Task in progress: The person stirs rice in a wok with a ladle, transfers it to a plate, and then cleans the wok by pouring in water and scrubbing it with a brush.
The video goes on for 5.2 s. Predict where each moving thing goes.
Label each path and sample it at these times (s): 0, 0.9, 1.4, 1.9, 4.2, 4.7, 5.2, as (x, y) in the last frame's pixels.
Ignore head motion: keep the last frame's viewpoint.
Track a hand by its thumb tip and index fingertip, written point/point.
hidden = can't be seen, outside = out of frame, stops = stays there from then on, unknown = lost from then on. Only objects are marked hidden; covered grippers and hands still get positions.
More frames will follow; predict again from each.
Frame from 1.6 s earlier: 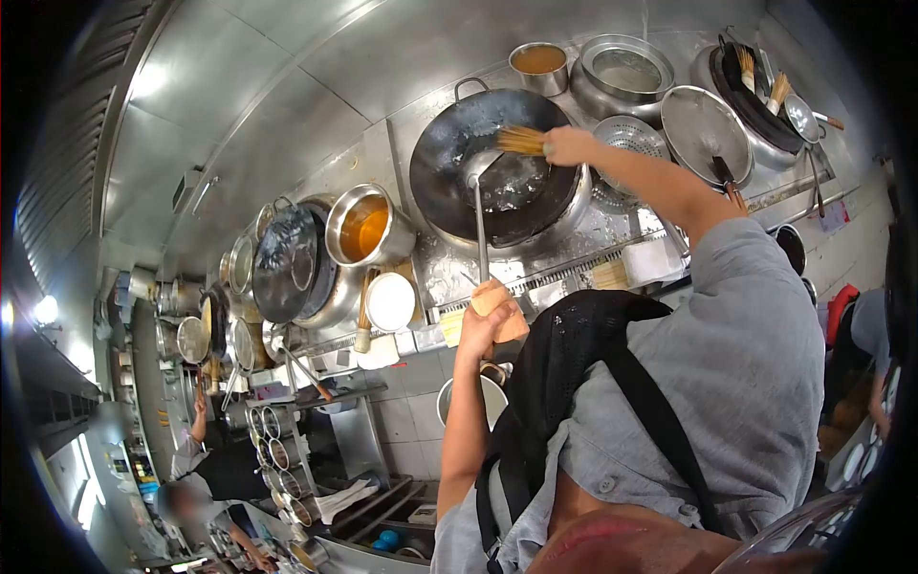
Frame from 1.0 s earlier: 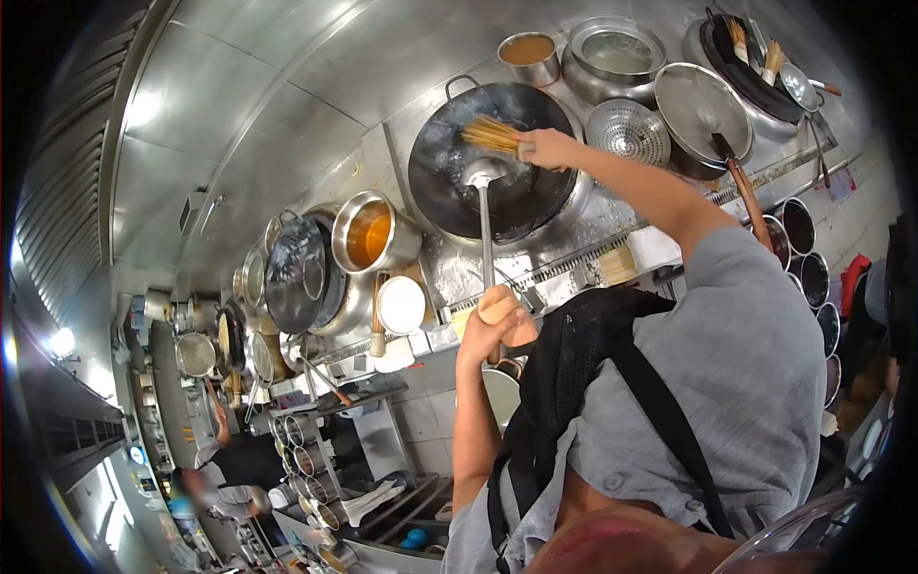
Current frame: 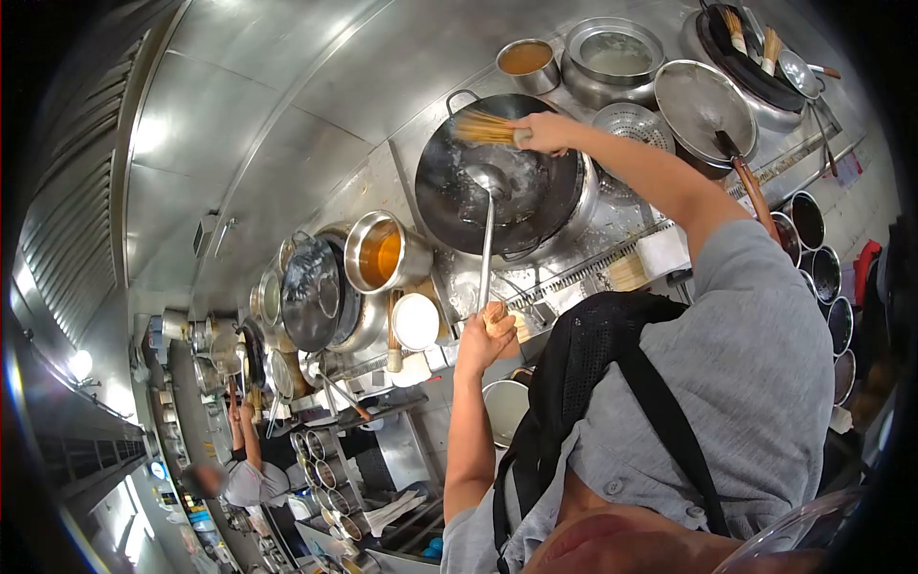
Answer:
long steel ladle with wooden grip: (488, 237) (456, 235) (492, 230) (616, 220) (665, 226) stops
bamboo wok brush: (493, 132) (486, 106) (541, 151) (701, 216) (463, 229) (485, 172) (457, 172)
orange cloth: (501, 327) (492, 337) (527, 319) (612, 306) hidden (440, 388) (469, 399)
left hand: (512, 330)/(495, 310) (510, 339)/(492, 326) (538, 316)/(525, 303) (621, 306)/(614, 288) outside (426, 403)/(443, 360) (446, 401)/(464, 380)
right hand: (533, 154)/(515, 137) (522, 139)/(508, 127) (569, 174)/(561, 144) (701, 264)/(715, 231) (474, 231)/(478, 216) (499, 185)/(499, 171) (475, 190)/(473, 172)

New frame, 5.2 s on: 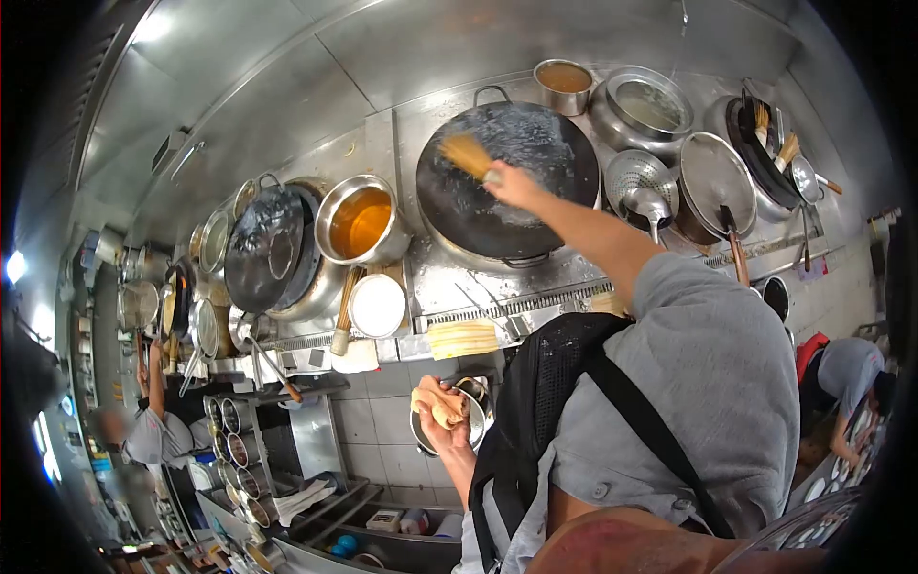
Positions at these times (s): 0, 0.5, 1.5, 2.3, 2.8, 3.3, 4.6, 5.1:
large black wok: (508, 179) (508, 179) (508, 179) (508, 176) (497, 196) (500, 177) stops
long steel ladle with wooden grip: (654, 232) (654, 232) (654, 232) (654, 232) (654, 232) (654, 232) (717, 131) (738, 191)
bamboo wok brush: (475, 161) (603, 146) (619, 310) (552, 256) (515, 238) (606, 282) stops
orange cloth: (439, 403) (467, 340) (506, 295) (509, 299) (497, 342) (504, 269) (669, 288) (651, 216)
perforated steel skimmer: (640, 188) (640, 188) (640, 188) (640, 188) (640, 188) (640, 188) (640, 188) (646, 170)
left hand: (415, 402)/(434, 382) (470, 330)/(476, 326) (502, 274)/(506, 277) (517, 283)/(514, 282) (502, 325)/(488, 316) (496, 247)/(504, 250) (662, 264)/(678, 276) (658, 203)/(659, 212)
right hand: (487, 185)/(490, 167) (627, 156)/(622, 139) (637, 341)/(627, 332) (596, 293)/(584, 270) (560, 274)/(549, 253) (602, 319)/(616, 297) (707, 147)/(706, 150) (717, 224)/(713, 225)

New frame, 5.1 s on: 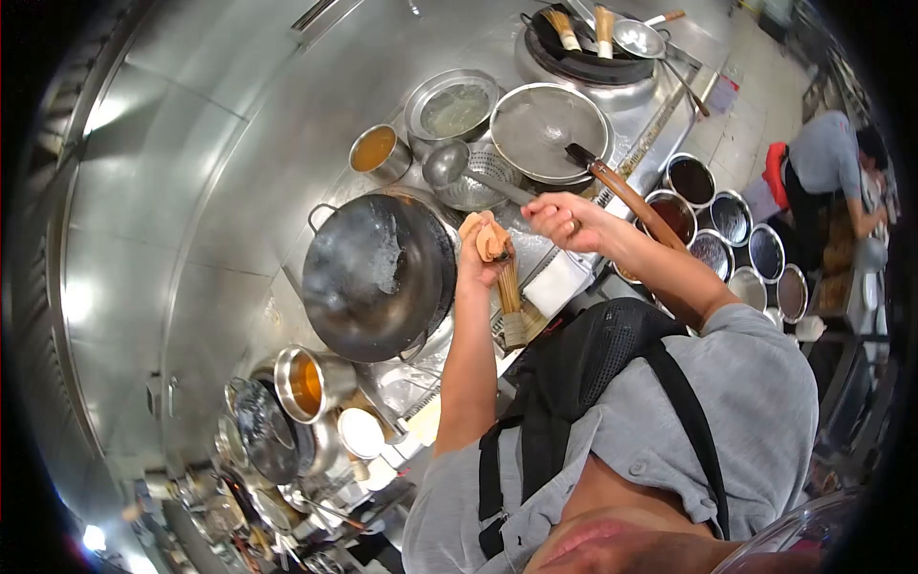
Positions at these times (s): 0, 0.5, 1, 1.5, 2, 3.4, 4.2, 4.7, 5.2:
long steel ladle with wooden grip: (492, 184) (516, 197) (517, 169) (476, 114) (385, 70) (460, 282) (474, 122) (436, 142) (414, 314)
orange cloth: (485, 235) (465, 275) (484, 247) (539, 287) (439, 402) (447, 368) (438, 357) (441, 359) (414, 420)
perforated steel skimmer: (475, 181) (432, 181) (457, 174) (494, 206) stops
left hand: (481, 220)/(492, 223) (479, 268)/(467, 258) (484, 236)/(487, 232) (544, 284)/(544, 274) (437, 390)/(418, 383) (461, 374)/(438, 363) (459, 357)/(433, 351) (458, 362)/(429, 351) (394, 414)/(410, 398)
right hand: (533, 202)/(529, 208) (564, 276)/(570, 271) (562, 255)/(560, 245) (476, 108)/(478, 112) (416, 106)/(420, 105) (534, 343)/(523, 340) (472, 123)/(472, 123) (449, 152)/(443, 158) (452, 355)/(443, 358)

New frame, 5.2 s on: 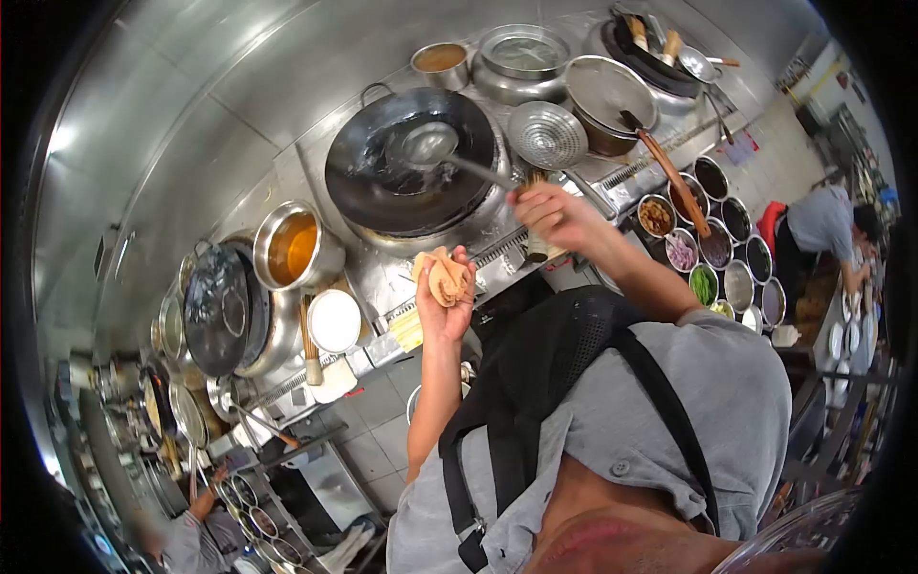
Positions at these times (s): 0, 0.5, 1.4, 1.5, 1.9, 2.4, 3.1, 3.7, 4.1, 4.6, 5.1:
long steel ladle with wooden grip: (476, 169) (425, 224) (418, 212) (420, 213) (417, 210) (413, 201) (414, 206) (418, 209) (416, 207) (381, 213) (355, 212)
bamboo wok brush: (538, 237) (537, 208) (421, 145) (410, 170) (417, 144) (440, 101) (434, 141) (440, 136) (446, 141) (417, 64) (431, 101)
orange cloth: (443, 277) (407, 273) (405, 264) (407, 267) (410, 262) (427, 260) (444, 277) (448, 284) (432, 282) (399, 319) (419, 314)
left hand: (424, 262)/(446, 251) (377, 263)/(418, 250) (380, 260)/(410, 251) (380, 266)/(410, 252) (387, 257)/(421, 247) (424, 251)/(446, 256) (456, 271)/(445, 264) (464, 291)/(438, 280) (436, 271)/(428, 266) (402, 323)/(389, 310) (439, 306)/(416, 297)
right hand: (529, 195)/(521, 194) (520, 241)/(533, 211) (454, 159)/(435, 133) (453, 171)/(426, 154) (450, 144)/(426, 136) (463, 121)/(453, 101) (462, 158)/(444, 128) (465, 146)/(449, 128) (470, 145)/(449, 130) (462, 84)/(439, 64) (464, 105)/(444, 86)

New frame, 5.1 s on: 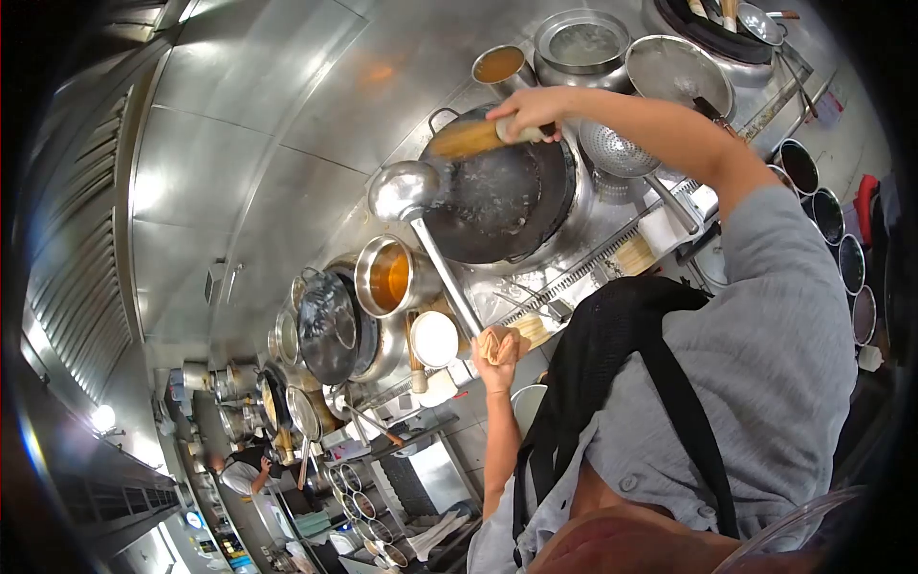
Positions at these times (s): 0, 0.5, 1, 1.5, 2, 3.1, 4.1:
long steel ladle with wooden grip: (435, 255) (547, 199) (663, 195) (625, 162) stops
bamboo wok brush: (485, 136) (663, 119) (766, 279) (580, 153) (472, 226) (481, 234) (624, 249)
orange cloth: (499, 346) (540, 316) (707, 258) (558, 288) (525, 414) (510, 399) (533, 264)
left hand: (517, 338)/(497, 330) (556, 326)/(544, 302) (707, 246)/(709, 248) (578, 293)/(553, 267) (507, 415)/(511, 400) (502, 394)/(505, 388) (516, 247)/(520, 250)
right hand: (511, 147)/(490, 124) (680, 162)/(685, 127) (748, 330)/(769, 306) (635, 194)/(628, 155) (493, 230)/(484, 216) (503, 233)/(493, 224) (645, 294)/(650, 264)

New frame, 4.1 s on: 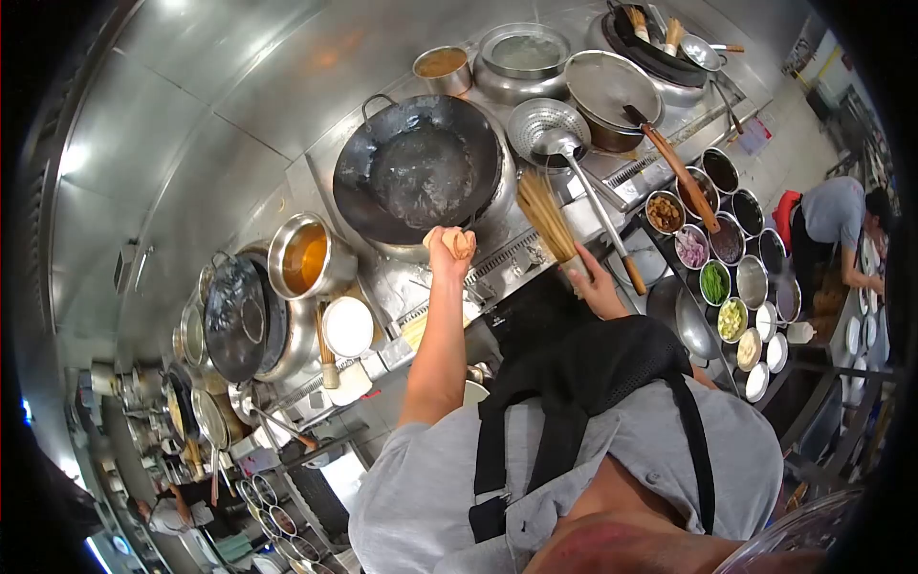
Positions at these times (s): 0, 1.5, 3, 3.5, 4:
large black wok: (417, 171) (431, 152) (396, 169) stops
bamboo wok brush: (552, 225) (467, 191) (393, 109) (412, 85) (424, 67)
orange cloth: (458, 243) (451, 271) (474, 233) stops
left hand: (441, 225)/(445, 228) (467, 262)/(439, 257) (481, 231)/(458, 216) (485, 232)/(459, 215) (486, 235)/(464, 222)
right hand: (573, 268)/(577, 241) (491, 209)/(480, 193) (409, 126)/(410, 111) (419, 110)/(422, 88) (435, 95)/(434, 73)

